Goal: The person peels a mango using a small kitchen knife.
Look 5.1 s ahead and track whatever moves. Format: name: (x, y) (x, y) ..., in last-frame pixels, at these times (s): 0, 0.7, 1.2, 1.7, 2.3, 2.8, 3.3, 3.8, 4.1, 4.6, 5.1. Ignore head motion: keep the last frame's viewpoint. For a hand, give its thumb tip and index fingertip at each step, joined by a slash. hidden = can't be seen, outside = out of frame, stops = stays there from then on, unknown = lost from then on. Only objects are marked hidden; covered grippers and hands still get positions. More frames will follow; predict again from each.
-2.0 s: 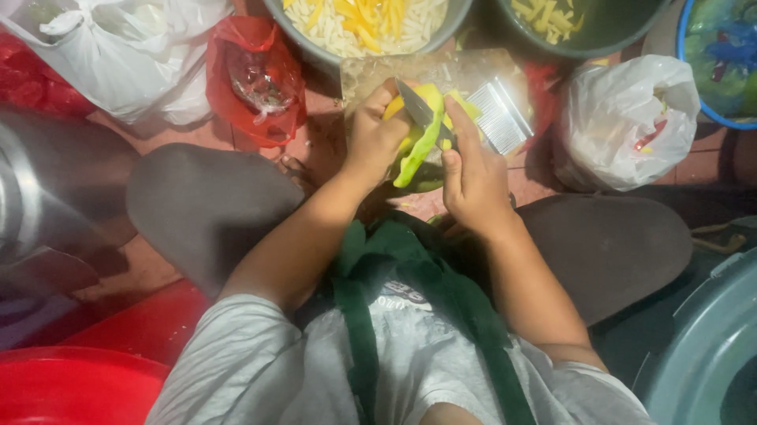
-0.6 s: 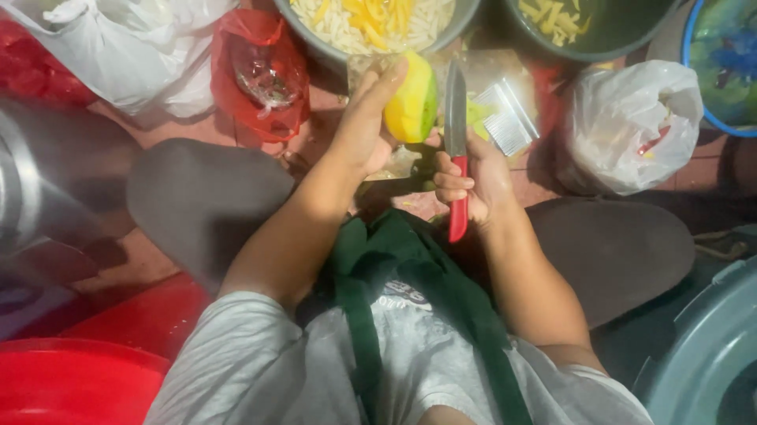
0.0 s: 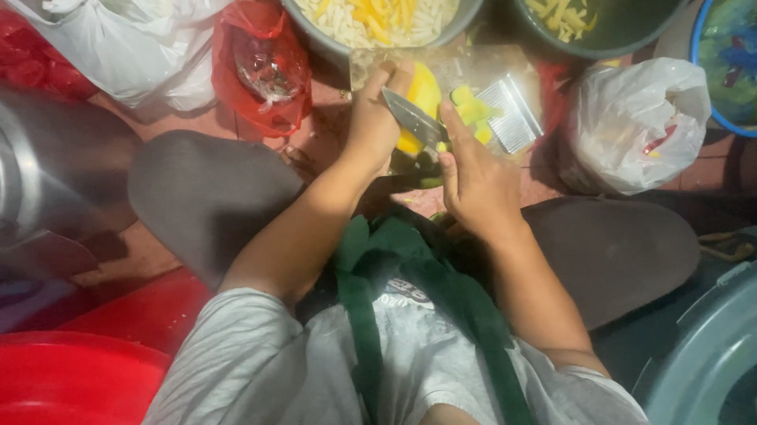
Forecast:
green and yellow mango: (418, 104) (407, 91) (408, 90) (418, 97) (409, 88) (415, 94) (413, 105) (425, 121) (426, 120) (423, 116) (427, 133)
red-handled kitchen knife: (439, 138) (431, 146) (427, 149) (430, 143) (438, 141) (434, 142) (444, 128) (456, 127) (440, 128) (446, 124) (456, 131)
left hand: (406, 71)/(413, 77) (396, 60)/(407, 65) (391, 54)/(411, 68) (405, 67)/(421, 73) (388, 58)/(405, 58) (396, 68)/(409, 68) (397, 70)/(405, 76) (414, 98)/(416, 75) (422, 91)/(426, 78) (411, 88)/(422, 82) (420, 95)/(432, 91)
right hand: (441, 153)/(449, 106) (443, 153)/(448, 111) (427, 158)/(433, 113) (432, 149)/(446, 114) (445, 152)/(453, 106) (436, 149)/(444, 105) (446, 141)/(452, 98) (454, 138)/(457, 97) (454, 143)/(457, 95) (442, 139)/(457, 99) (464, 136)/(467, 104)

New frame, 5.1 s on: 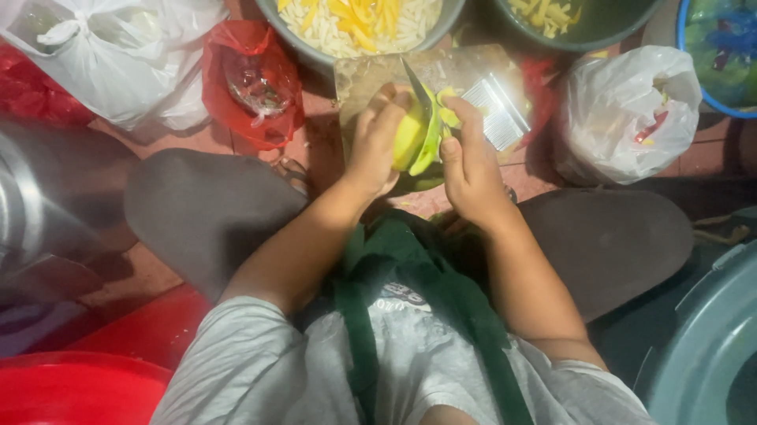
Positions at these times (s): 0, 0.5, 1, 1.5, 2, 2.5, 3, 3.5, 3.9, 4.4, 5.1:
green and yellow mango: (414, 133) (417, 129) (398, 107) (412, 137) (411, 119) (412, 122) (423, 144) (430, 132) (396, 100) (405, 105) (408, 111)
red-handled kitchen knife: (441, 130) (462, 122) (440, 129) (436, 131) (432, 149) (430, 153) (440, 137) (427, 149) (416, 159) (411, 158) (429, 141)
left hand: (404, 96)/(416, 92) (410, 92)/(420, 99) (385, 71)/(391, 80) (403, 98)/(412, 90) (400, 85)/(403, 91) (406, 88)/(407, 101) (416, 105)/(419, 108) (416, 96)/(436, 96) (374, 67)/(398, 78) (390, 76)/(409, 87) (392, 78)/(400, 85)
right hand: (449, 134)/(451, 103) (476, 112)/(449, 104) (453, 141)/(442, 123) (437, 144)/(442, 100) (433, 160)/(438, 112) (433, 160)/(434, 113) (457, 137)/(452, 105) (464, 115)/(450, 100) (420, 166)/(422, 123) (412, 165)/(417, 123) (431, 150)/(439, 108)

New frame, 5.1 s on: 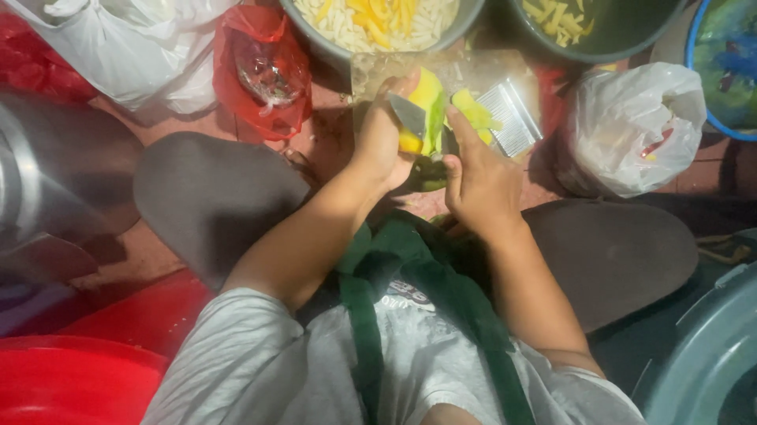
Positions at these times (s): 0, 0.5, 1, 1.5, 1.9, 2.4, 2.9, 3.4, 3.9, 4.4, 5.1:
green and yellow mango: (421, 111) (424, 118) (428, 116) (425, 128) (431, 137) (438, 146) (418, 116) (429, 152) (432, 145) (423, 127) (427, 108)
red-handled kitchen knife: (442, 142) (452, 128) (444, 140) (457, 134) (459, 130) (461, 126) (467, 151) (454, 138) (462, 145) (455, 147) (447, 144)
left hand: (407, 77)/(414, 84) (411, 92)/(416, 83) (414, 88)/(426, 91) (415, 104)/(423, 94) (419, 101)/(425, 103) (439, 123)/(442, 118) (410, 81)/(425, 83) (432, 109)/(443, 113) (431, 111)/(446, 107) (422, 93)/(429, 88) (410, 80)/(422, 81)
right hand: (444, 151)/(454, 109) (453, 143)/(455, 105) (446, 149)/(460, 107) (459, 143)/(468, 103) (473, 141)/(469, 99) (473, 129)/(463, 107) (473, 136)/(439, 148) (455, 149)/(467, 105) (465, 154)/(464, 110) (465, 153)/(467, 106) (456, 152)/(458, 111)

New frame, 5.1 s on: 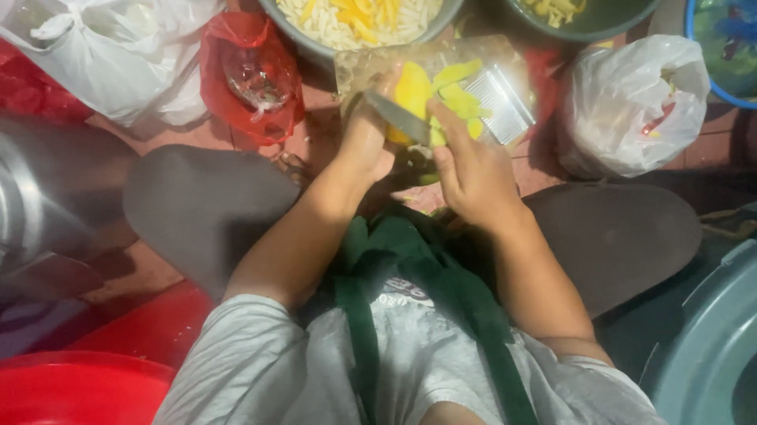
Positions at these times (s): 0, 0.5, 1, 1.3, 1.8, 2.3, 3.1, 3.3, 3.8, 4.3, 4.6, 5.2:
green and yellow mango: (410, 100) (405, 113) (409, 122) (431, 138) (390, 93) (399, 96) (404, 102) (401, 105) (400, 108) (401, 106) (407, 116) (406, 117)
red-handled kitchen knife: (429, 136) (417, 144) (430, 137) (424, 142) (414, 149) (414, 148) (427, 130) (430, 126) (435, 122) (425, 131) (424, 120) (434, 120)
left hand: (390, 73)/(404, 74) (392, 77)/(390, 84) (395, 87)/(398, 88) (422, 100)/(424, 102) (366, 59)/(396, 71) (379, 67)/(400, 71) (394, 80)/(389, 76) (388, 74)/(387, 74) (387, 82)/(388, 65) (381, 69)/(391, 75) (387, 82)/(396, 79) (392, 86)/(396, 95)
right hand: (439, 143)/(438, 102) (415, 153)/(423, 101) (433, 146)/(435, 101) (457, 102)/(452, 87) (420, 157)/(427, 110) (410, 159)/(418, 108) (430, 142)/(432, 108) (432, 139)/(440, 98) (440, 138)/(435, 99) (426, 144)/(433, 102) (427, 135)/(433, 98) (444, 137)/(435, 93)

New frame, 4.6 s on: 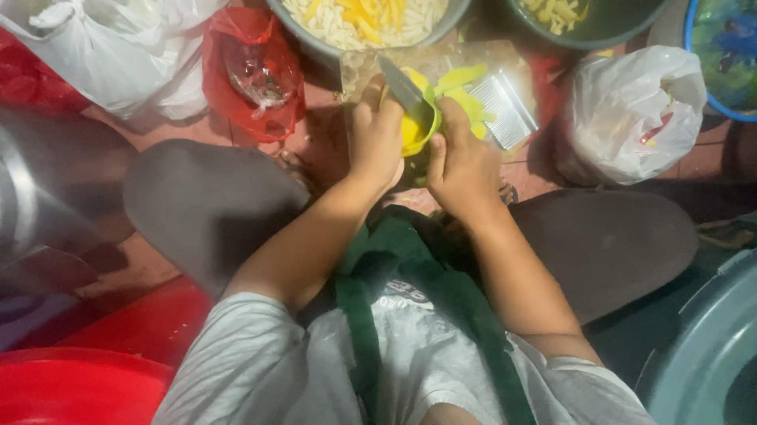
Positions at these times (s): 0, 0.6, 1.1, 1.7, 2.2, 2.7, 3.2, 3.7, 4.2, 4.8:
green and yellow mango: (414, 116) (413, 117) (418, 125) (419, 136) (417, 120) (405, 107) (414, 122) (405, 103) (402, 95) (400, 94)
red-handled kitchen knife: (432, 120) (441, 121) (449, 121) (446, 112) (457, 149) (432, 147) (429, 137) (439, 127) (419, 147) (430, 136)
left hand: (396, 82)/(405, 79) (401, 85)/(404, 95) (415, 94)/(406, 104) (422, 99)/(422, 101) (416, 83)/(426, 98) (382, 68)/(398, 68) (400, 84)/(412, 89) (390, 62)/(413, 69) (385, 60)/(397, 62) (387, 59)/(396, 55)
right hand: (434, 136)/(442, 99) (452, 138)/(444, 94) (459, 126)/(441, 104) (458, 119)/(439, 99) (454, 127)/(453, 156) (431, 156)/(442, 108) (431, 149)/(443, 102) (454, 135)/(452, 99) (422, 161)/(424, 112) (436, 147)/(433, 101)

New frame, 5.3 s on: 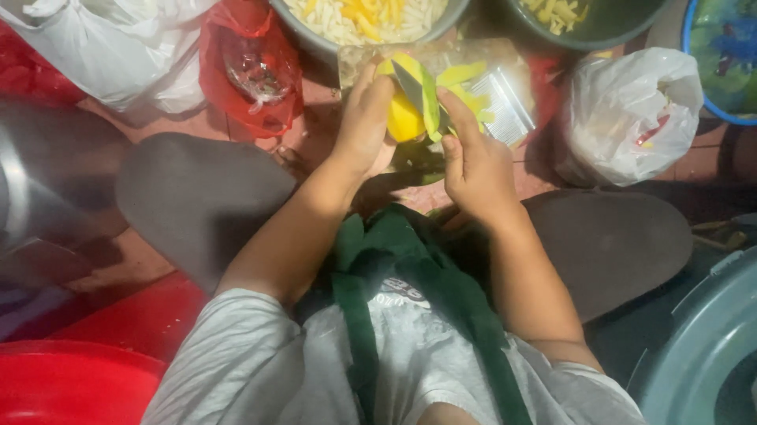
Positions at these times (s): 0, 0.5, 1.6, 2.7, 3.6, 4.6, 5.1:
green and yellow mango: (407, 102) (418, 115) (433, 131) (426, 115) (408, 90) (419, 119) (420, 124)
red-handled kitchen knife: (441, 120) (451, 118) (453, 103) (453, 132) (430, 143) (456, 123) (454, 122)
left hand: (391, 80)/(402, 55) (414, 99)/(410, 61) (445, 149)/(437, 90) (423, 107)/(425, 69) (387, 68)/(403, 64) (416, 103)/(427, 69) (425, 115)/(426, 69)
right hand: (445, 134)/(445, 93) (454, 130)/(455, 94) (468, 122)/(459, 101) (454, 144)/(462, 97) (431, 156)/(443, 102) (463, 137)/(464, 90) (459, 133)/(453, 94)

